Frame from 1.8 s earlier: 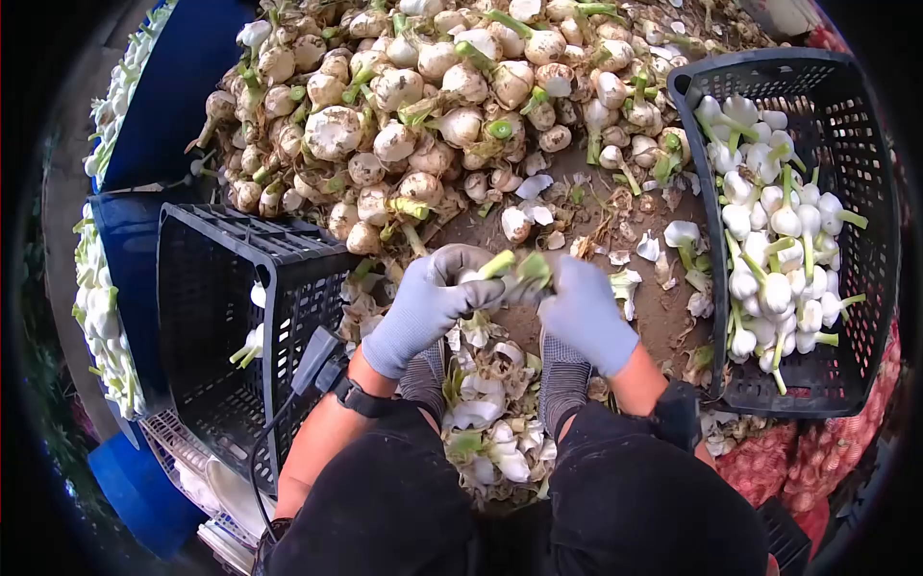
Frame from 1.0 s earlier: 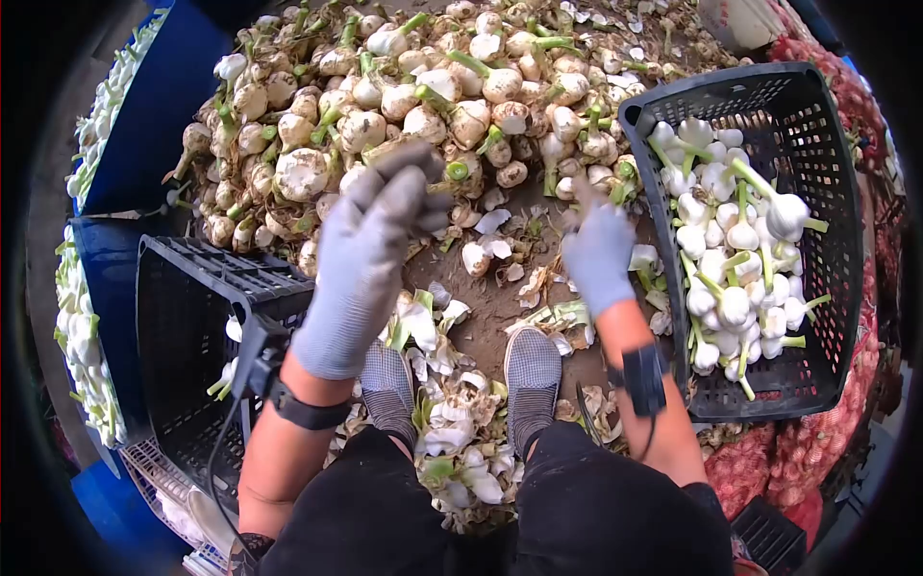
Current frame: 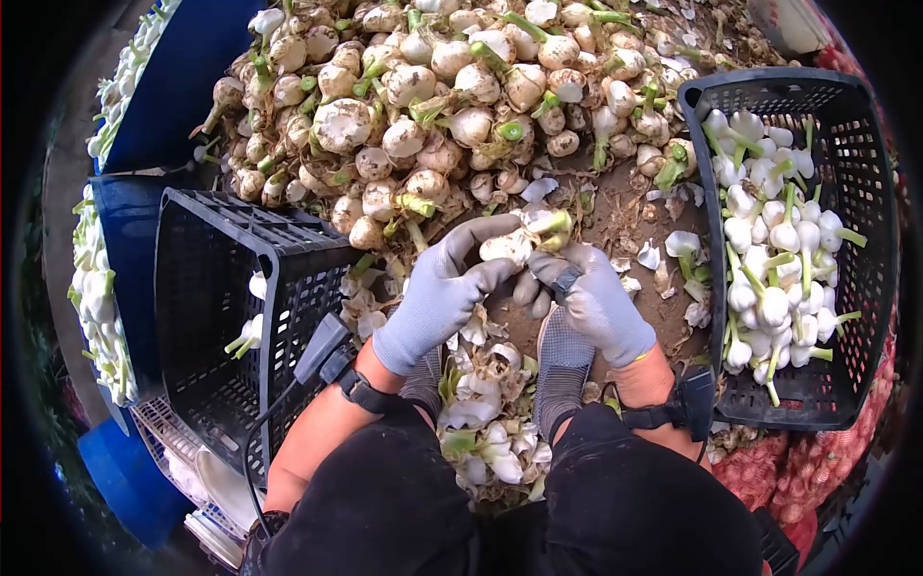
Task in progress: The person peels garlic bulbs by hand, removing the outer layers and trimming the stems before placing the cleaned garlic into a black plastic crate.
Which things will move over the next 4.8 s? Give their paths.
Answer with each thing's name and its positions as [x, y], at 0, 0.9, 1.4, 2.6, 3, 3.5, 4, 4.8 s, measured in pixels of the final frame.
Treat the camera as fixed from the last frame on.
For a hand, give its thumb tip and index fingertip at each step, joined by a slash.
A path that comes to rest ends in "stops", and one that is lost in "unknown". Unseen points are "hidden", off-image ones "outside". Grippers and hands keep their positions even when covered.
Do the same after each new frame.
small garlic bulb: [505, 248] [499, 270] [503, 270] hidden hidden hidden hidden hidden
garlic bulb with loose skin: [521, 226] [521, 226] [521, 226] [521, 226] [487, 252] [497, 263] [490, 267] [487, 266]
left hand: [511, 267]/[509, 225] [489, 248]/[472, 214] [522, 292]/[508, 223] [494, 293]/[487, 250] [505, 280]/[488, 233] [500, 279]/[506, 236] [511, 291]/[500, 243] [503, 276]/[496, 236]
right hand: [535, 252]/[517, 273] [519, 283]/[508, 271] [539, 284]/[519, 252] [547, 239]/[531, 211] [556, 245]/[548, 232] [534, 267]/[523, 282] [518, 268]/[504, 279] [518, 273]/[504, 263]

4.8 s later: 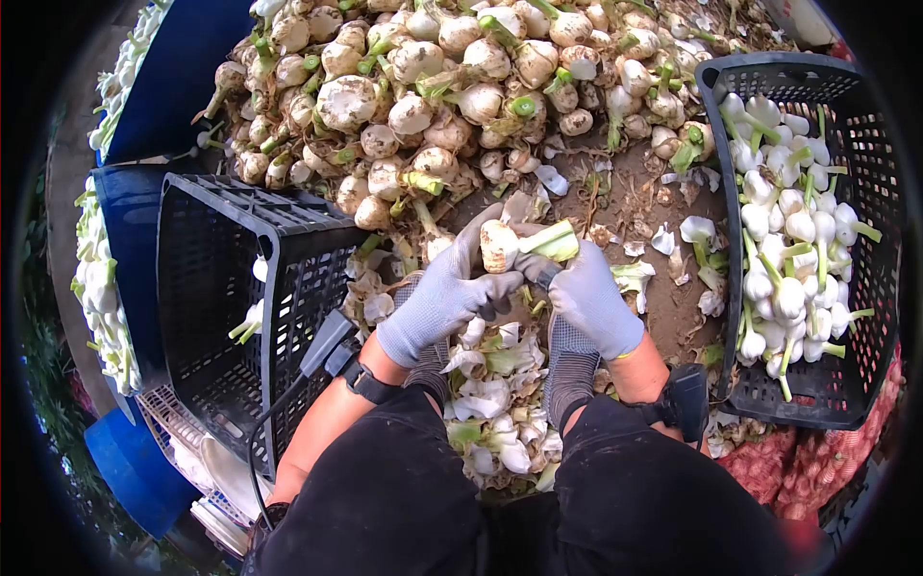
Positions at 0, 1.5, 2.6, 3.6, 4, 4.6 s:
small garlic bulb with green stem: hidden [540, 188] [499, 249] [494, 257] [486, 259] [506, 268]
left hand: [515, 257]/[507, 215] [503, 268]/[501, 221] [509, 269]/[502, 222] [508, 262]/[502, 219] [497, 266]/[486, 239] [516, 290]/[502, 247]
right hand: [529, 254]/[516, 243] [564, 233]/[545, 223] [523, 254]/[508, 244] [516, 264]/[506, 259] [522, 273]/[517, 266] [532, 281]/[527, 258]

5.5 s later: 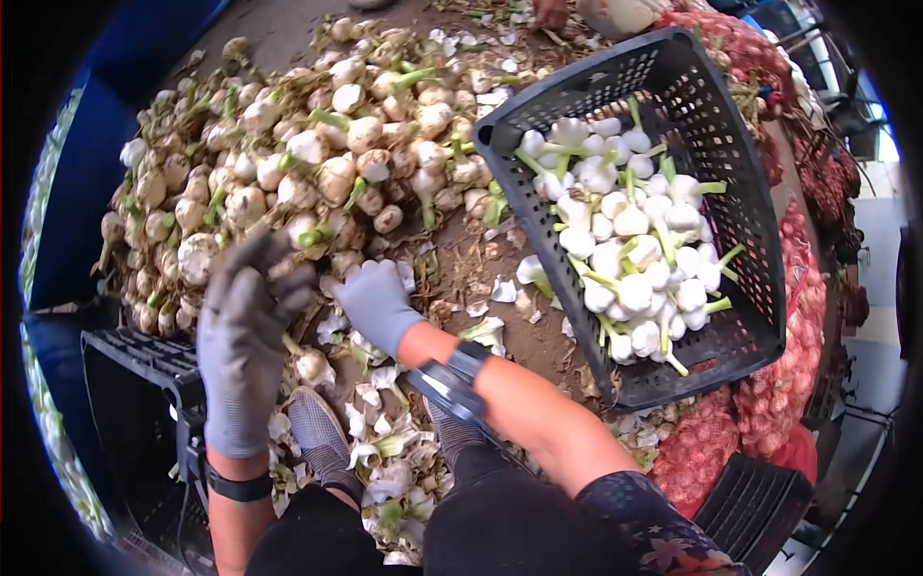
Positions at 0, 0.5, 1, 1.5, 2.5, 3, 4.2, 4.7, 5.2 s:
garlic bulb with dry stem: [346, 265] [345, 313] [347, 370] [299, 391] [317, 367] [320, 365] [310, 370] [430, 313] hidden
small slender garlic bulb: [330, 282] [330, 282] [330, 282] [330, 282] [330, 282] [330, 282] [330, 282] [345, 301] [363, 322]
left hand: [246, 272]/[260, 227] [366, 376]/[358, 339] [365, 380]/[333, 314] [329, 395]/[300, 350] [343, 378]/[331, 336] [346, 372]/[320, 324] [307, 350]/[323, 340] [201, 320]/[251, 234] [351, 361]/[334, 327]
right hand: [350, 294]/[341, 287] [401, 307]/[381, 279] [369, 354]/[366, 342] [368, 326]/[346, 296] [351, 352]/[350, 357] [356, 361]/[348, 357] [380, 347]/[363, 328] [346, 382]/[338, 354] [357, 334]/[356, 317]

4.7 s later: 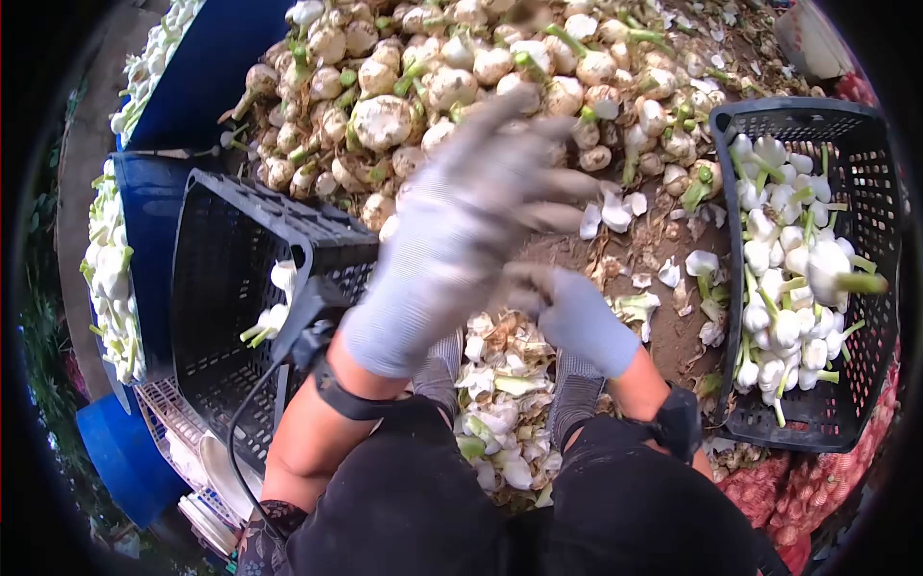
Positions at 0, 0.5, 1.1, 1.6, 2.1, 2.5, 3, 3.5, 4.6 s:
small slender garlic bulb: [529, 222] [543, 249] [525, 279] [525, 288] [517, 273] [519, 288] [519, 280] [734, 279] hidden
left hand: [514, 152]/[535, 100] [527, 284]/[514, 243] [535, 299]/[528, 256] [540, 298]/[539, 258] [519, 283]/[496, 221] [532, 314]/[525, 268] [521, 282]/[522, 249] [692, 302]/[689, 218] [551, 289]/[541, 227]
right hand: [514, 303]/[512, 271] [534, 258]/[537, 241] [548, 273]/[536, 286] [544, 295]/[543, 295] [541, 292]/[542, 299] [556, 293]/[555, 281] [548, 285]/[544, 279] [557, 323]/[549, 292] [568, 254]/[556, 216]

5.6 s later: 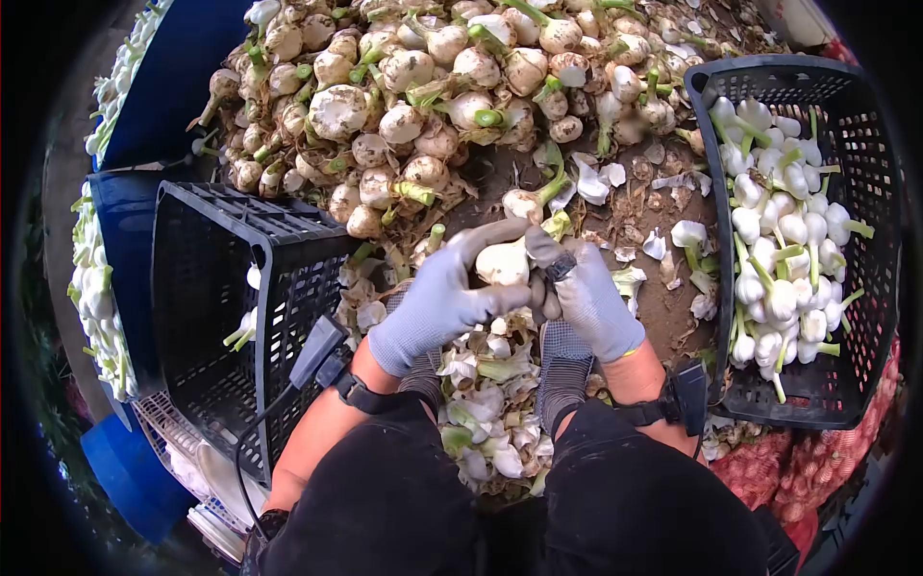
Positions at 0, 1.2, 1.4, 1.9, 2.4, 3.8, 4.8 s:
round garlic bulb: [502, 264] [482, 266] [487, 272] [468, 237] [462, 243] hidden hidden
garlic bulb with thick green stem: [522, 206] [522, 206] [522, 206] [522, 206] [522, 206] [513, 271] [473, 254]
left hand: [526, 294]/[513, 224] [508, 265]/[502, 238] [493, 250]/[500, 241] [446, 222]/[468, 212] [474, 244]/[466, 230] [528, 298]/[512, 225] [493, 276]/[476, 208]
right hand: [532, 245]/[521, 271] [510, 284]/[512, 269] [534, 266]/[544, 254] [519, 322]/[523, 284] [504, 304]/[490, 295] [528, 252]/[513, 224] [514, 252]/[504, 238]

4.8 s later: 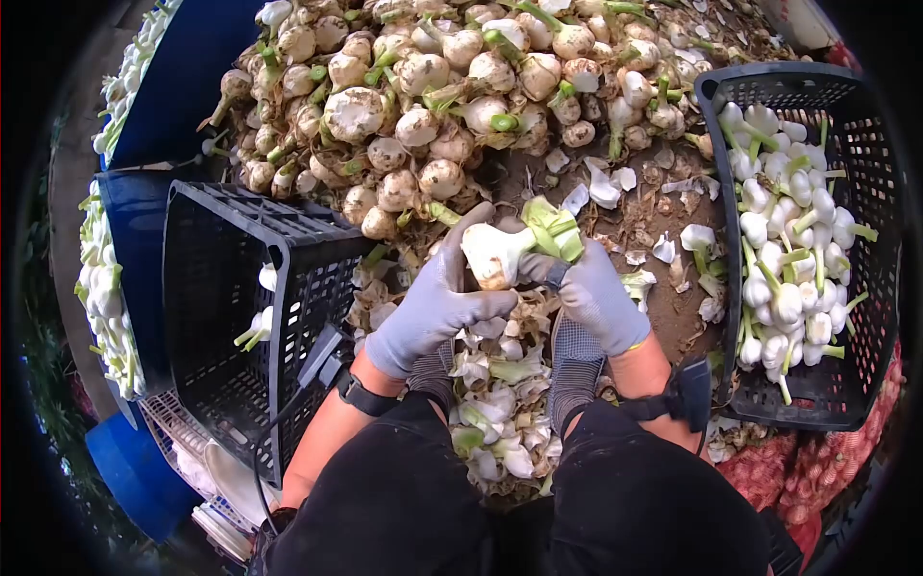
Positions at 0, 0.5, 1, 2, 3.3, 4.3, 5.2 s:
garlic bulb with thick green stem: [490, 256] [468, 297] [434, 272] [217, 341] stops
garlic bulb with green stem: hidden hidden hidden [440, 279] [460, 282] [799, 196] hidden
left hand: [510, 279]/[493, 212] [507, 330]/[495, 279] [404, 250]/[428, 239] [403, 309]/[394, 264] [443, 271]/[436, 234] [641, 265]/[606, 124] [499, 313]/[481, 229]
right hand: [531, 255]/[521, 241] [519, 322]/[502, 306] [499, 314]/[505, 233] [463, 262]/[438, 249] [499, 295]/[489, 293] [492, 351]/[475, 301] [508, 259]/[500, 273]

